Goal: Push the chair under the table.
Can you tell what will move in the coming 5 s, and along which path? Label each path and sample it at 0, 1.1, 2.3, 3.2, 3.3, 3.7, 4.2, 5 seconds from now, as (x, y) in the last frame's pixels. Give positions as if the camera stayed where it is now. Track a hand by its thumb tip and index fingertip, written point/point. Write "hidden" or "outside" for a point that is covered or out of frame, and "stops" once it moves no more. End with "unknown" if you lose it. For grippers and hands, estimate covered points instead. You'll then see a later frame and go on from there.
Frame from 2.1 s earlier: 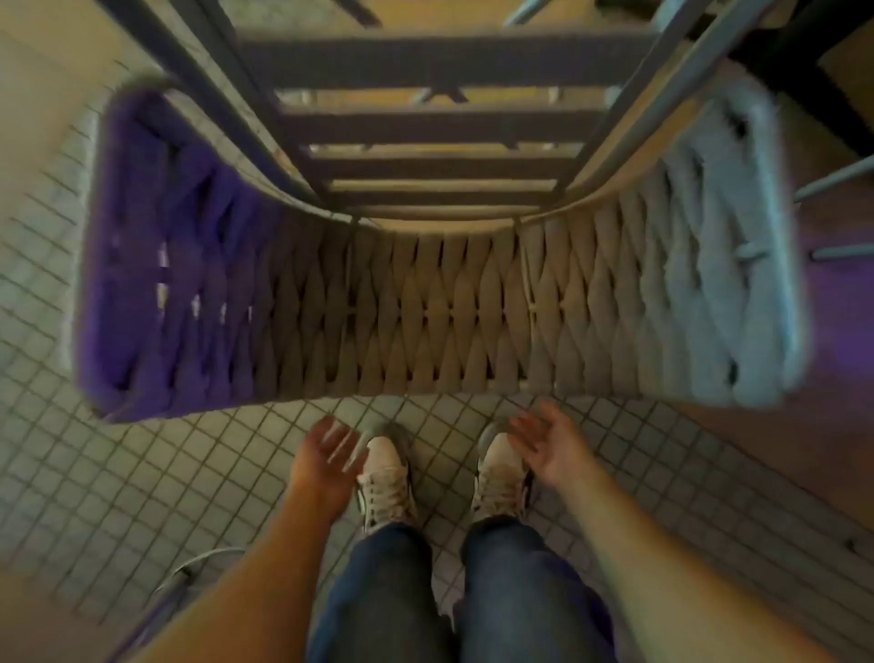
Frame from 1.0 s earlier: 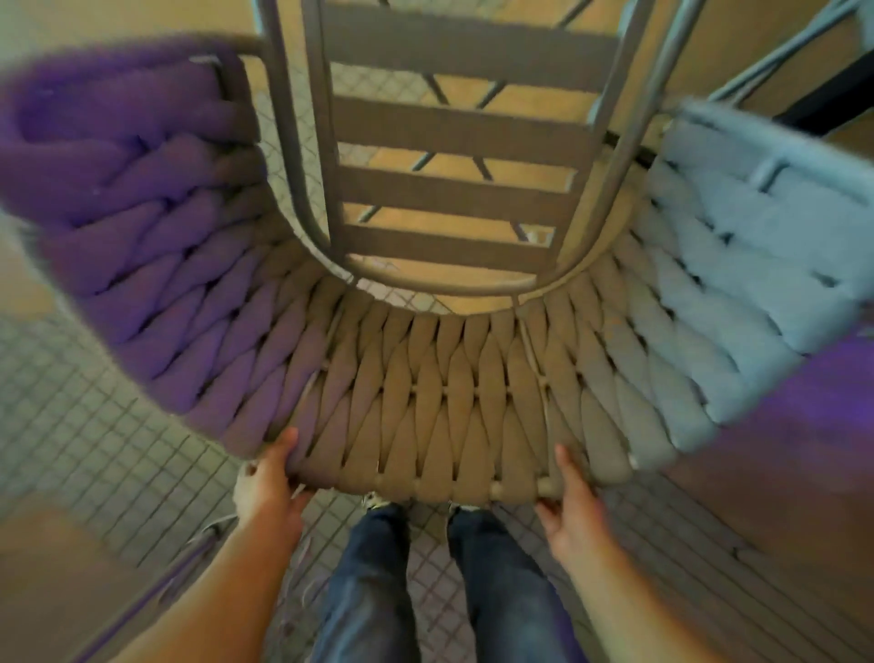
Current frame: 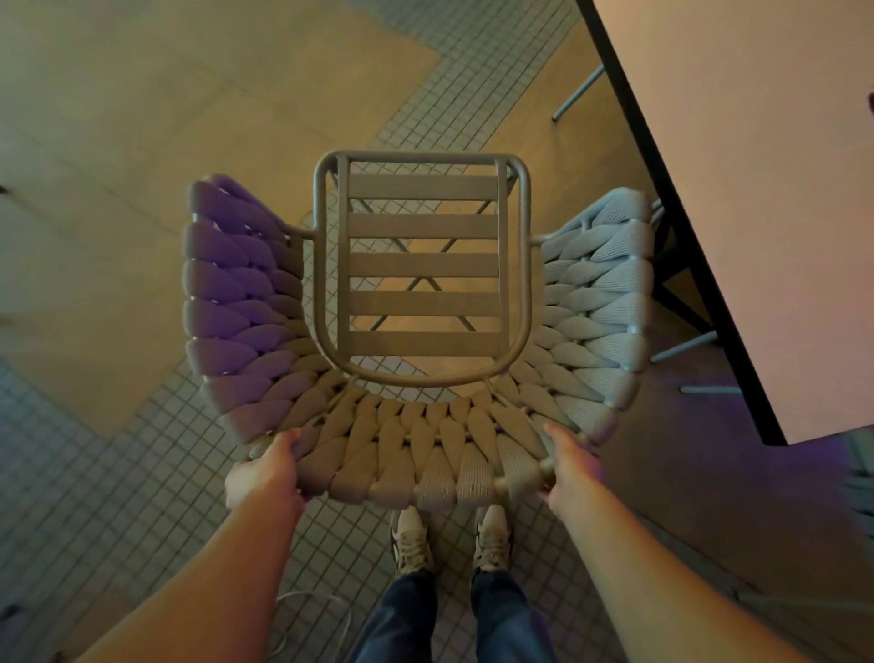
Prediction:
woven chair with bare slatted seat: (421, 342) (413, 340) (359, 270) (355, 227) (356, 227) (369, 215) (402, 195) (422, 188)
left hand: (303, 424)/(285, 444) (259, 289)/(205, 245) (267, 178)/(255, 128) (345, 109)/(361, 64) (351, 106)/(369, 63) (364, 100)/(381, 53) (402, 92)/(423, 49) (428, 87)/(450, 47)
right hand: (542, 421)/(558, 445) (602, 315)/(640, 264) (535, 385)/(591, 359) (435, 413)/(497, 418) (428, 411)/(488, 420) (426, 396)/(485, 403) (471, 387)/(530, 397) (492, 384)/(552, 397)

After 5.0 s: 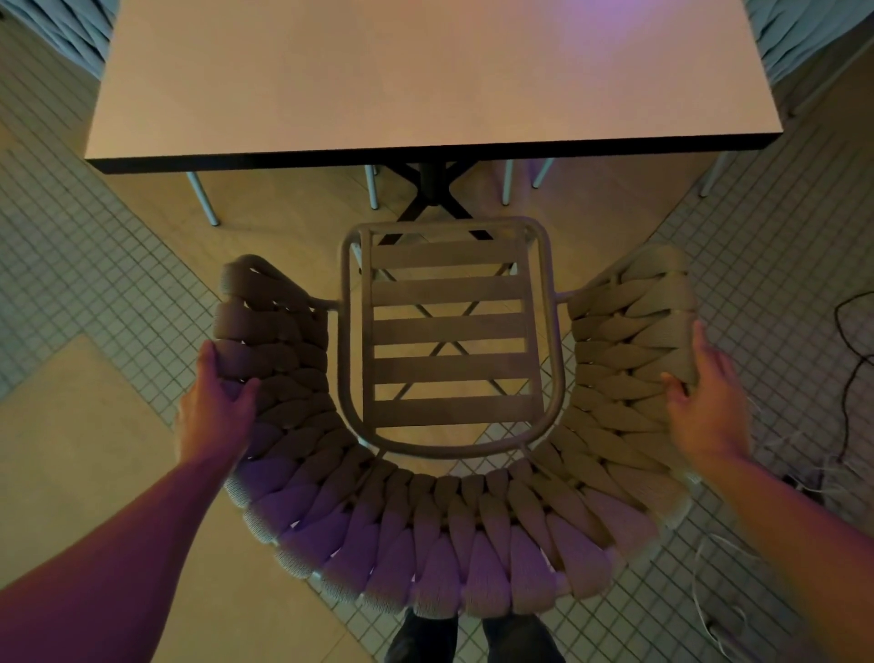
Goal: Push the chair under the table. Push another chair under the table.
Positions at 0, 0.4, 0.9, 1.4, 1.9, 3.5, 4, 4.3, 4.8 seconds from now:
woven chair with bare slatted seat: (453, 421) (455, 421) (451, 419) (448, 419) (694, 178) stops
woven chair with cushioned seat: (803, 30) (803, 30) (803, 30) (803, 30) (803, 30) (803, 30) outside outside outside
left hand: (255, 381)/(206, 342) (259, 389)/(210, 350) (250, 388)/(198, 350) (254, 380)/(203, 345) (573, 370)/(533, 325) outside outside unknown
right hand: (668, 378)/(702, 323) (668, 375)/(703, 319) (663, 377)/(699, 320) (654, 374)/(694, 321) (762, 408)/(788, 380) outside outside outside outside

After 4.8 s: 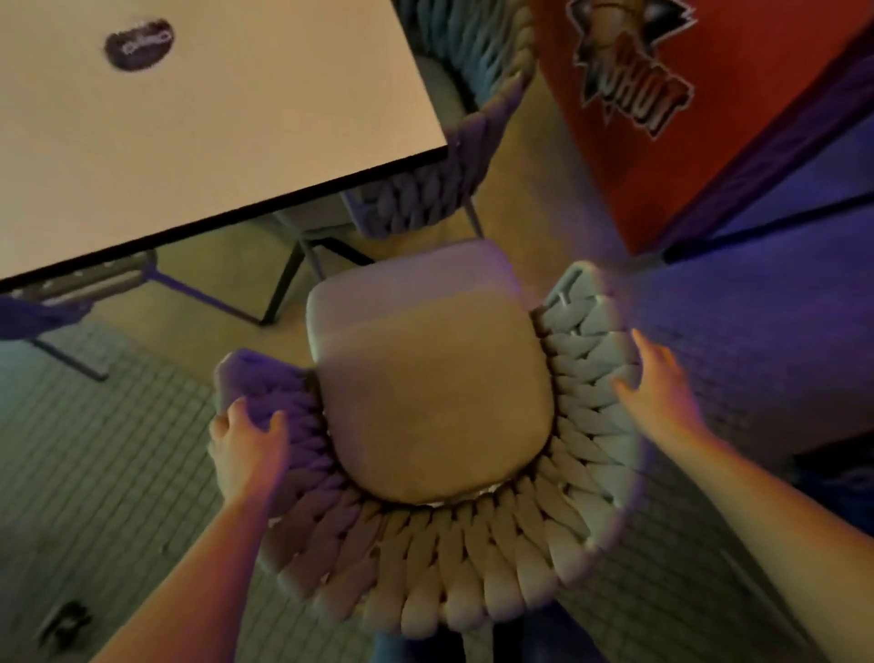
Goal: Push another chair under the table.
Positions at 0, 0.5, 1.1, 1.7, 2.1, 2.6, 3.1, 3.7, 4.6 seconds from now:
woven chair with cushioned seat: (440, 444) (439, 447) (320, 496) (256, 458) (229, 439) (231, 437) (228, 436) (226, 435) (185, 449)
left hand: (279, 414)/(253, 409) (259, 436)/(232, 431) (134, 485)/(109, 480) (77, 450)/(51, 450) (55, 430)/(32, 433) (72, 439)/(47, 442) (78, 436)/(51, 437) (82, 439)/(57, 443) outside
right hand: (609, 378)/(635, 332) (604, 369)/(627, 315) (483, 430)/(509, 376) (408, 386)/(431, 335) (385, 362)/(406, 313) (401, 359)/(422, 308) (406, 359)/(426, 306) (412, 358)/(431, 306) (148, 403)/(180, 377)

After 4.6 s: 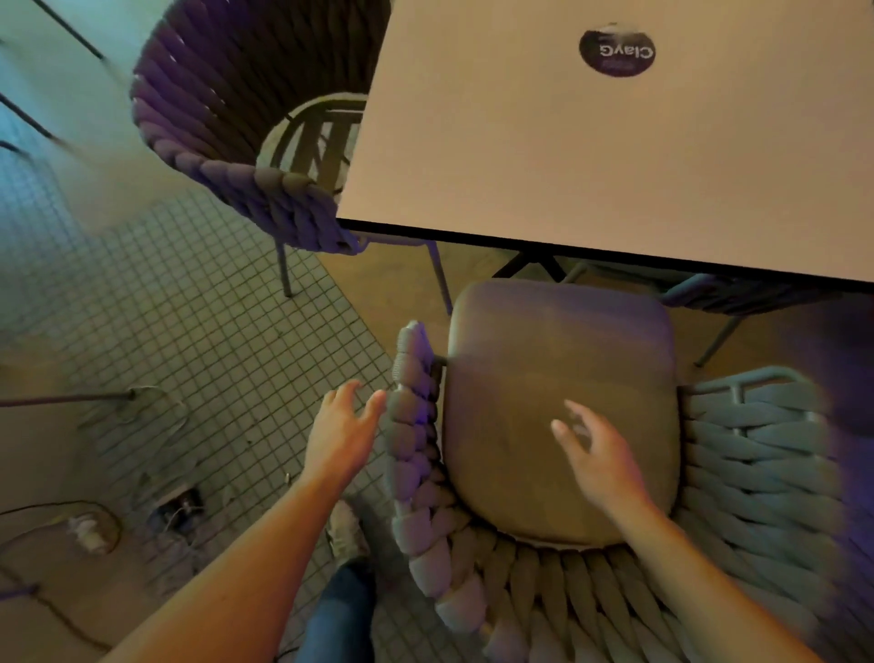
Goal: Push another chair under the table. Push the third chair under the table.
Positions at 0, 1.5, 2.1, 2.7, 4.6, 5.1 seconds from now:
left hand: (381, 388)/(356, 377) outside outside outside unknown
right hand: (554, 421)/(564, 400) outside outside outside unknown

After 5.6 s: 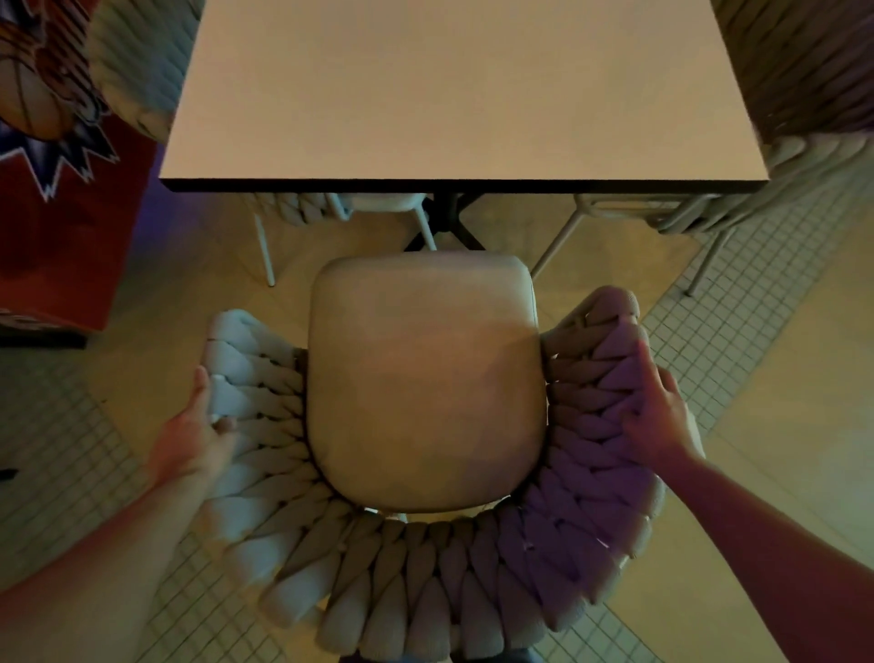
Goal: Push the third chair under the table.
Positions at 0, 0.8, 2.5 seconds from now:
woven chair with cushioned seat: (427, 451) (457, 415) (459, 423)
left hand: (230, 414)/(197, 368) (273, 365)/(242, 319) (284, 381)/(250, 328)
right hand: (622, 408)/(639, 330) (652, 379)/(670, 299) (663, 385)/(685, 311)

